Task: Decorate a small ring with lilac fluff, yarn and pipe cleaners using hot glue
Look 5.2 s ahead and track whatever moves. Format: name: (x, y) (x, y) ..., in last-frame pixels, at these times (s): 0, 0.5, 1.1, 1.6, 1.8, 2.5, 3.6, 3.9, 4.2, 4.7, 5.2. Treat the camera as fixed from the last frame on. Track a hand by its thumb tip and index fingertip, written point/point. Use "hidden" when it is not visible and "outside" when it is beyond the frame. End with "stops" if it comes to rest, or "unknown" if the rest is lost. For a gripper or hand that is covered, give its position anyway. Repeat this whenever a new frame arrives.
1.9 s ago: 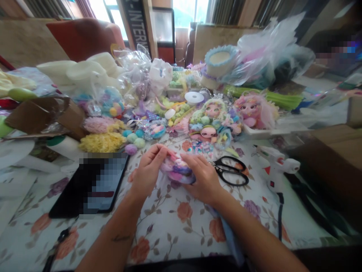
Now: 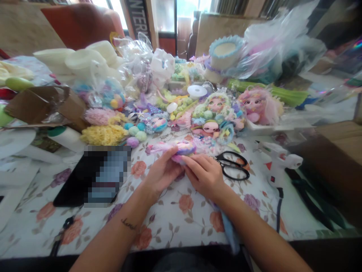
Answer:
small ring decorated with lilac fluff: (180, 150) (178, 147) (172, 147) (169, 144) (170, 142) (153, 140) (162, 140) (164, 142) (166, 145) (174, 149) (173, 149)
long blue and pink yarn strand: (226, 225) (224, 228) (220, 223) (218, 220) (218, 220) (239, 164) (225, 164) (224, 164) (226, 166) (228, 168) (229, 168)
left hand: (179, 146)/(181, 147) (182, 155)/(184, 150) (168, 140)/(173, 140) (167, 139)/(170, 139) (175, 149)/(172, 142) (154, 135)/(157, 130) (164, 139)/(166, 139) unknown
right hand: (188, 165)/(178, 158) (178, 178)/(172, 179) (175, 184)/(170, 185) (173, 184)/(169, 185) (173, 184)/(169, 184) (242, 164)/(228, 160) (173, 160)/(163, 153) (167, 157)/(165, 155) (174, 150)/(177, 155) (181, 146)/(190, 155) (183, 146)/(190, 156)

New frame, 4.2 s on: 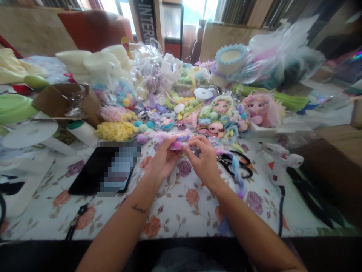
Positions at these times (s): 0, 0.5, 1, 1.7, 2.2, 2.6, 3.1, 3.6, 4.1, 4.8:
small ring decorated with lilac fluff: (176, 141) (183, 145) (182, 144) (184, 145) (184, 143) (182, 142) (183, 141) (178, 135) (182, 135) (181, 137)
left hand: (177, 136)/(176, 138) (179, 137)/(187, 139) (186, 151)/(185, 148) (184, 144)/(187, 143) (183, 140)/(190, 144) (186, 146)/(185, 145) (184, 144)/(186, 146) (190, 141)/(176, 138) (192, 146)/(178, 135) (174, 130)/(186, 137)
right hand: (184, 145)/(186, 150) (190, 142)/(198, 151) (192, 142)/(198, 152) (193, 144)/(198, 151) (194, 142)/(199, 151) (194, 142)/(198, 150) (193, 143)/(198, 151) (189, 147)/(191, 152) (188, 148)/(189, 152) (188, 147)/(192, 155)

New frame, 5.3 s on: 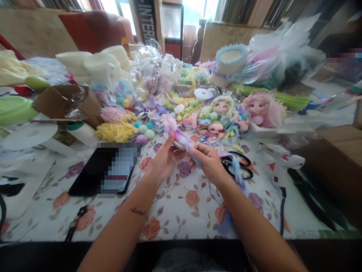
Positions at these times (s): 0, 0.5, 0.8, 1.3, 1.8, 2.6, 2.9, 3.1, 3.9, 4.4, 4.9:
left hand: (174, 131)/(183, 141) (175, 132)/(185, 144) (173, 130)/(185, 140) (175, 132)/(184, 140) (182, 144)/(183, 145) (182, 140)/(187, 145) (181, 140)/(186, 145) (182, 143)/(184, 144) (184, 138)/(184, 141) (188, 142)/(184, 142) (189, 146)/(185, 139)
right hand: (189, 148)/(192, 156) (186, 150)/(190, 157) (187, 150)/(192, 158) (185, 150)/(193, 159) (186, 149)/(193, 158) (190, 146)/(196, 156) (190, 147)/(193, 153) (187, 149)/(190, 152) (190, 146)/(188, 148) (188, 148)/(184, 150) (185, 151)/(183, 155)

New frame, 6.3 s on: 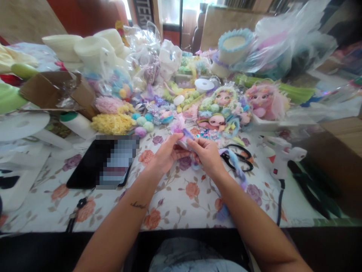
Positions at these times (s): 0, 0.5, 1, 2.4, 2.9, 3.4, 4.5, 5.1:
small ring decorated with lilac fluff: (183, 135) (183, 135) (184, 133) (189, 130) (189, 129) (189, 131) (183, 131) (186, 133)
long blue and pink yarn strand: (234, 159) (234, 159) (234, 158) (237, 158) (236, 158) (237, 158) (237, 159) (146, 148)
left hand: (184, 135)/(185, 140) (184, 133)/(186, 139) (185, 130)/(186, 136) (183, 127)/(193, 129) (182, 126)/(192, 129) (182, 125)/(191, 129) (190, 142)/(183, 127) unknown
right hand: (187, 138)/(194, 152) (187, 138)/(194, 152) (188, 138)/(195, 151) (194, 146)/(187, 142) (192, 145)/(189, 140) (192, 144)/(193, 135) (192, 137)/(192, 144) (143, 167)/(137, 167)

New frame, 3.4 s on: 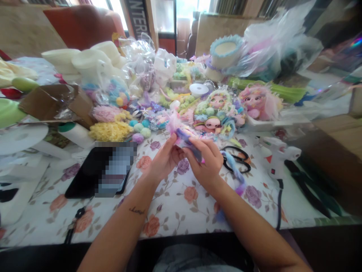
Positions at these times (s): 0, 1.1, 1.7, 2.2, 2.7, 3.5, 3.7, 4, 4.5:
small ring decorated with lilac fluff: (183, 136) (179, 136) (181, 138) (184, 141) (193, 146) (194, 151) (193, 149) stops
long blue and pink yarn strand: (230, 161) (232, 162) (142, 155) (152, 189) (160, 191) (160, 194) stops
left hand: (177, 130)/(186, 134) (186, 147)/(179, 132) unknown
right hand: (187, 148)/(187, 140) (187, 142)/(188, 149) (139, 174)/(134, 174) (198, 140)/(199, 131) (191, 150)/(196, 142) (200, 143)/(196, 149) (196, 147)/(195, 146) (194, 146)/(191, 147) (196, 145)/(191, 147)

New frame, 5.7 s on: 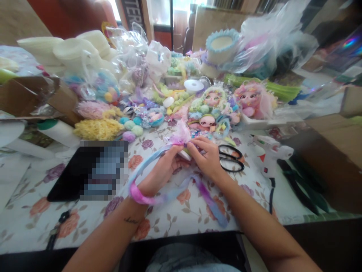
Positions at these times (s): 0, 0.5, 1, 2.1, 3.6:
small ring decorated with lilac fluff: (183, 146) (184, 147) (184, 147) (185, 147) (156, 127)
long blue and pink yarn strand: (146, 200) (146, 199) (146, 197) (147, 197) (138, 189)
black-handled scissors: (229, 158) (229, 158) (229, 158) (229, 158) (186, 171)
left hand: (182, 147)/(187, 152) (184, 145)/(189, 150) (182, 141)/(190, 144) (182, 140)/(190, 146) (156, 127)/(161, 131)
right hand: (188, 143)/(185, 147) (189, 143)/(184, 147) (191, 143)/(186, 145) (194, 139)/(189, 143) (181, 158)/(183, 181)

